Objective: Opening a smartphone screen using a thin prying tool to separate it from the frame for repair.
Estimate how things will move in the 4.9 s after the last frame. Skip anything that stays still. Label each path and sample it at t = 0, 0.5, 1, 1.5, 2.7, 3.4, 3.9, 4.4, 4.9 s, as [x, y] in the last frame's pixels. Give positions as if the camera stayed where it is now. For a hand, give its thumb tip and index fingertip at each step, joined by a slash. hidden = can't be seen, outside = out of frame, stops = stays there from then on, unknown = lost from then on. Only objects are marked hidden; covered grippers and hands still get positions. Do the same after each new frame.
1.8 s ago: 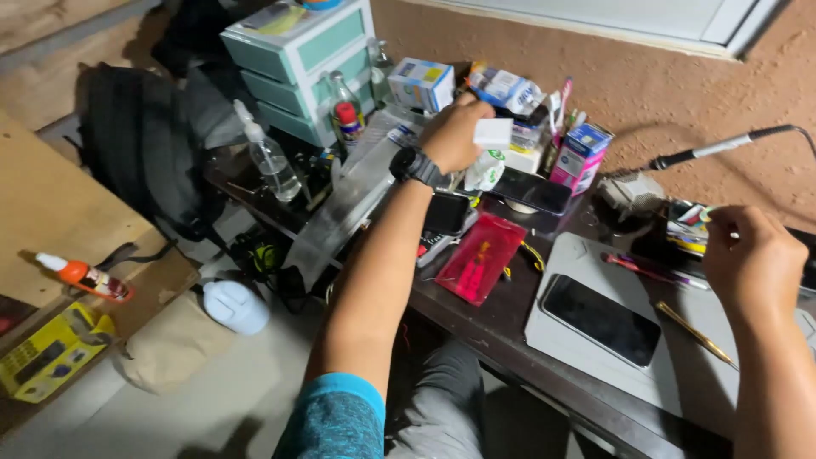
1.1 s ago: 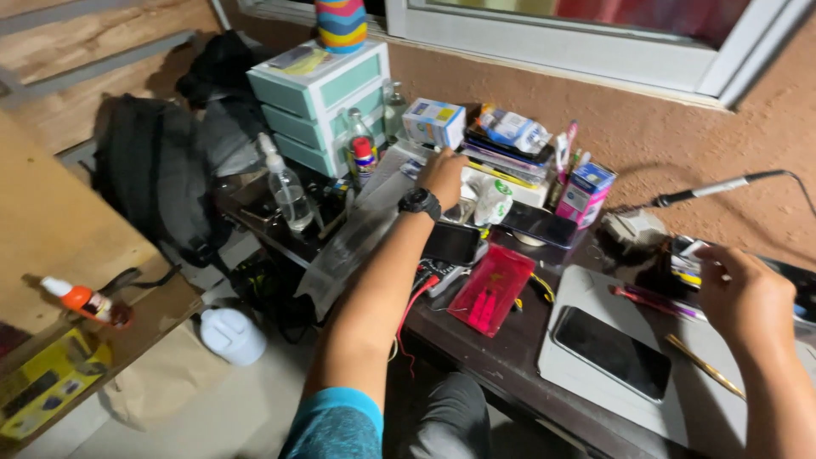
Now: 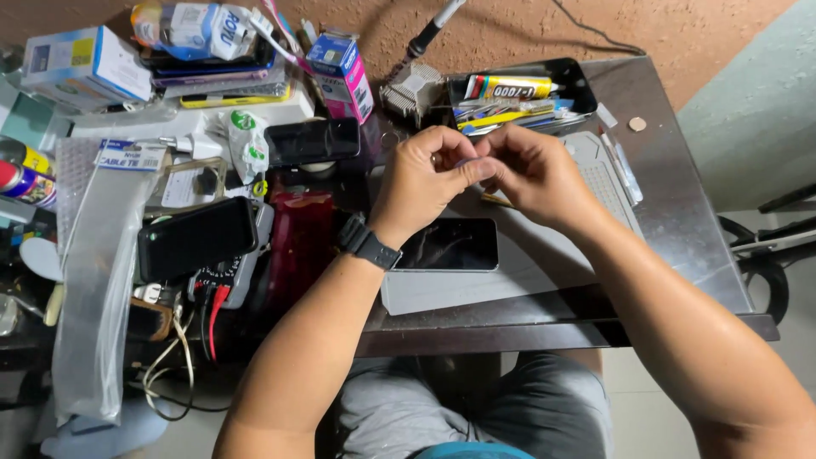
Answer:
black smartphone: [440, 245] [440, 245] [440, 245] [449, 246] [449, 192] [456, 194] stops
clear suction cup with pull ring: [469, 162] [488, 159] [526, 110] [505, 124] [458, 157] [462, 158] [461, 161] [461, 164] [463, 169]
left hand: [492, 161]/[473, 152] [488, 170]/[473, 152] [477, 258]/[469, 195] [459, 281]/[455, 237] [427, 109]/[477, 106] [438, 125]/[492, 122] [434, 126]/[496, 128] [432, 130]/[505, 131] [432, 128]/[501, 144]
right hand: [475, 163]/[476, 156] [491, 155]/[492, 150] [535, 103]/[546, 110] [517, 122]/[527, 121] [469, 165]/[465, 158] [476, 163]/[475, 155] [471, 166]/[469, 161] stops

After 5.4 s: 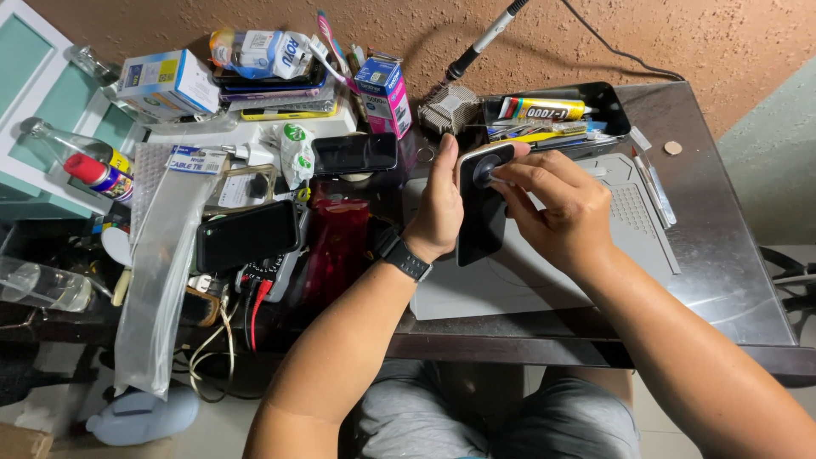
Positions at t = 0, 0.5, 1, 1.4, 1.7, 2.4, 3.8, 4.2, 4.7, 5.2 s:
black smartphone: [482, 205] [482, 209] [482, 207] [489, 213] [484, 214] [480, 211] [486, 214] [498, 198] stops
clear suction cup with pull ring: [488, 172] [495, 179] [490, 174] [493, 175] [498, 173] [484, 173] [493, 182] [506, 174] stops
left hand: [460, 124]/[516, 136] [482, 145]/[523, 144] [481, 140]/[530, 138] [477, 134]/[528, 144] [479, 140]/[525, 138] [467, 137]/[527, 142] [466, 135]/[515, 130] [490, 142]/[510, 149] [497, 170]/[504, 158] [508, 180]/[515, 158]
right hand: [496, 175]/[495, 170] [500, 178]/[502, 181] [491, 175]/[495, 175] [490, 174]/[503, 172] [487, 172]/[506, 164] [521, 154]/[514, 141] [497, 193]/[495, 153] [508, 169]/[508, 136] [518, 155]/[513, 134] [504, 183]/[508, 137]

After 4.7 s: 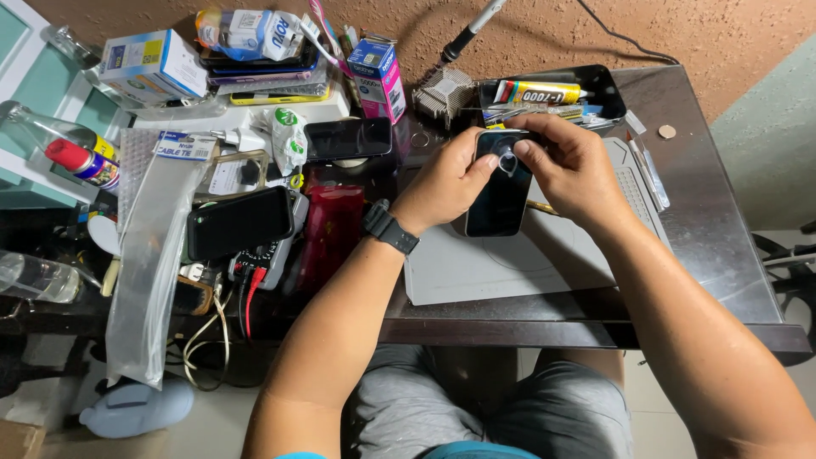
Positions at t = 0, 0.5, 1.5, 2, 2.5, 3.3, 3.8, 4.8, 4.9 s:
black smartphone: [500, 184] [499, 183] [492, 171] [492, 169] [487, 172] [490, 183] [491, 192] [469, 200] [469, 200]
clear suction cup with pull ring: [506, 154] [501, 157] [497, 145] [490, 148] [500, 142] [498, 144] [506, 153] [487, 155] [487, 155]
left hand: [494, 155]/[501, 142] [506, 164]/[513, 142] [503, 147]/[498, 138] [486, 155]/[489, 152] [497, 159]/[483, 100] [482, 166]/[495, 150] [490, 174]/[502, 162] [476, 175]/[502, 154] [479, 177]/[505, 154]
right hand: [516, 138]/[511, 117] [502, 167]/[506, 121] [510, 148]/[521, 112] [507, 154]/[521, 120] [508, 151]/[517, 123] [506, 152]/[501, 148] [507, 161]/[512, 160] [505, 168]/[506, 169] [505, 168]/[506, 170]

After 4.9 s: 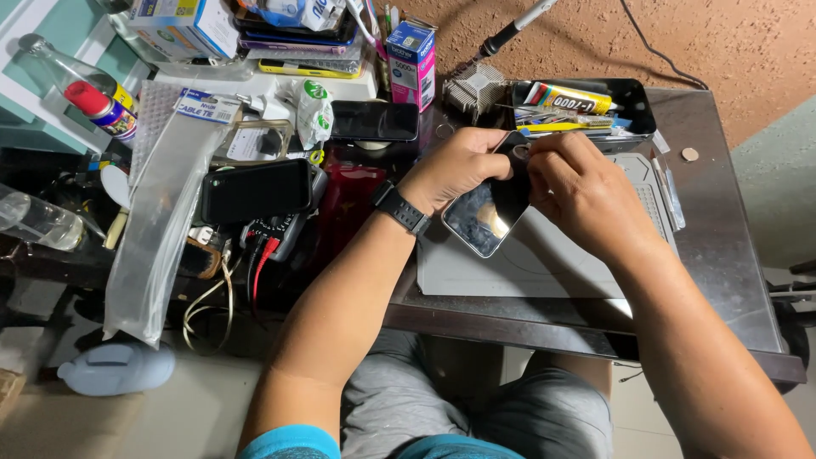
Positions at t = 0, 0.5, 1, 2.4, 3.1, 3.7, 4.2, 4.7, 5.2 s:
black smartphone: [492, 196] [489, 193] [492, 192] [489, 198] [500, 180] [503, 189] [503, 183] [510, 185] [512, 190]
clear suction cup with pull ring: [519, 153] [516, 156] [517, 155] [520, 161] [523, 145] [526, 160] [527, 157] [534, 165] [531, 165]
left hand: [506, 174]/[535, 155] [506, 170]/[528, 145] [520, 173]/[541, 134] [517, 174]/[542, 143] [520, 160]/[535, 114] [530, 174]/[551, 133] [526, 146]/[543, 123] [532, 148]/[530, 139] [527, 173]/[549, 131]
right hand: [535, 168]/[536, 171] [546, 159]/[539, 151] [531, 159]/[535, 140] [526, 163]/[523, 157] [550, 146]/[552, 118] [538, 156]/[544, 159] [533, 159]/[538, 144] [520, 171]/[537, 147] [535, 162]/[542, 146]

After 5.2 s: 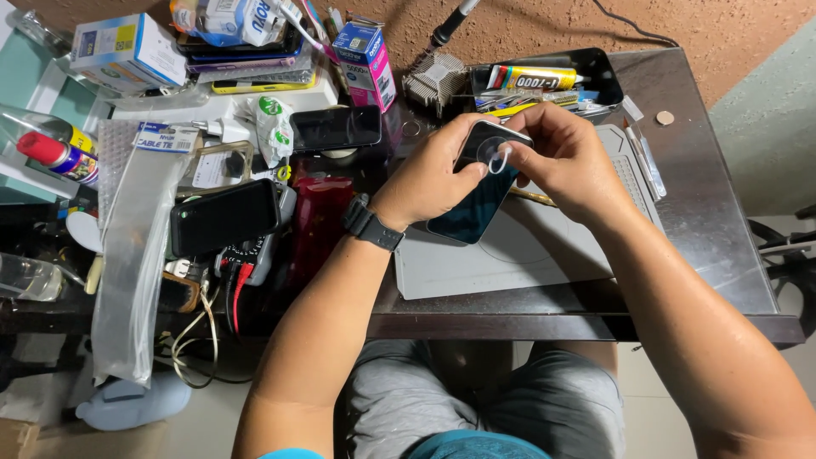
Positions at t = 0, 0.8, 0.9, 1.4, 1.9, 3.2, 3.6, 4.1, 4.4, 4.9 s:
black smartphone: [479, 182] [490, 157] [490, 155] [491, 156] [494, 156] [499, 147] [484, 163] [488, 165] [484, 172] [488, 157]
clear suction cup with pull ring: [495, 154] [486, 143] [488, 144] [492, 148] [491, 150] hidden [483, 142] [481, 144] [485, 144] [483, 151]
left hand: [491, 164]/[507, 117] [485, 150]/[486, 143] [493, 151]/[490, 145] [493, 151]/[503, 134] [483, 154]/[501, 141] [490, 157]/[488, 160] [477, 138]/[496, 117] [481, 150]/[482, 146] [478, 148]/[478, 161] [492, 185]/[470, 166]
right hand: [498, 150]/[504, 133] [506, 141]/[501, 135] [512, 143]/[503, 115] [509, 146]/[498, 106] [507, 151]/[499, 109] [513, 171]/[500, 104] [509, 168]/[492, 106] [508, 169]/[496, 110] [508, 165]/[494, 112] [511, 151]/[491, 108]

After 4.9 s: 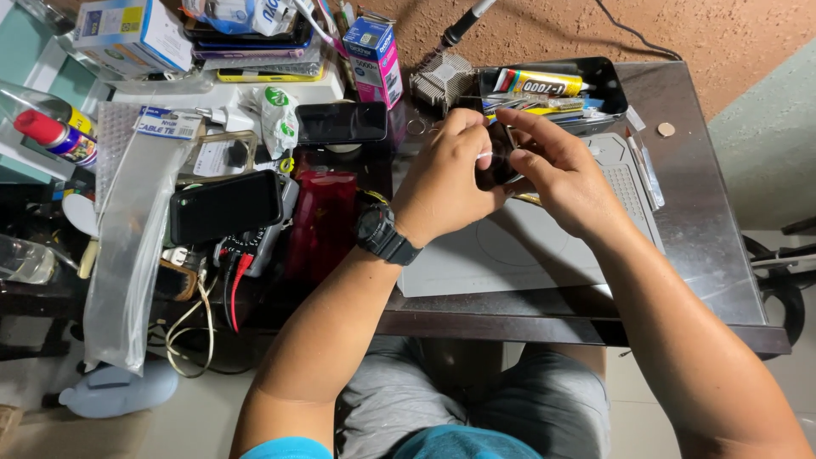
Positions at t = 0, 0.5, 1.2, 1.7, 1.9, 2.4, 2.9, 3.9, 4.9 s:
black smartphone: [495, 161] [496, 160] [498, 160] [498, 156] [496, 155] [489, 147] [484, 144] [476, 151] [477, 151]
clear suction cup with pull ring: [491, 154] [488, 160] [488, 162] [485, 157] [483, 156] [477, 150] [473, 143] [461, 141] [461, 141]
left hand: [497, 188]/[477, 168] [493, 189]/[472, 176] [495, 190]/[471, 182] [500, 184]/[467, 178] [500, 182]/[466, 178] [497, 171]/[461, 171] [497, 165]/[459, 161] [499, 151]/[449, 158] [498, 149]/[447, 159]
right hand: [518, 156]/[500, 112] [513, 190]/[497, 111] [524, 191]/[500, 117] [529, 181]/[503, 113] [528, 176]/[503, 114] [522, 163]/[503, 120] [510, 162]/[503, 111] [499, 165]/[489, 118] [496, 183]/[493, 120]

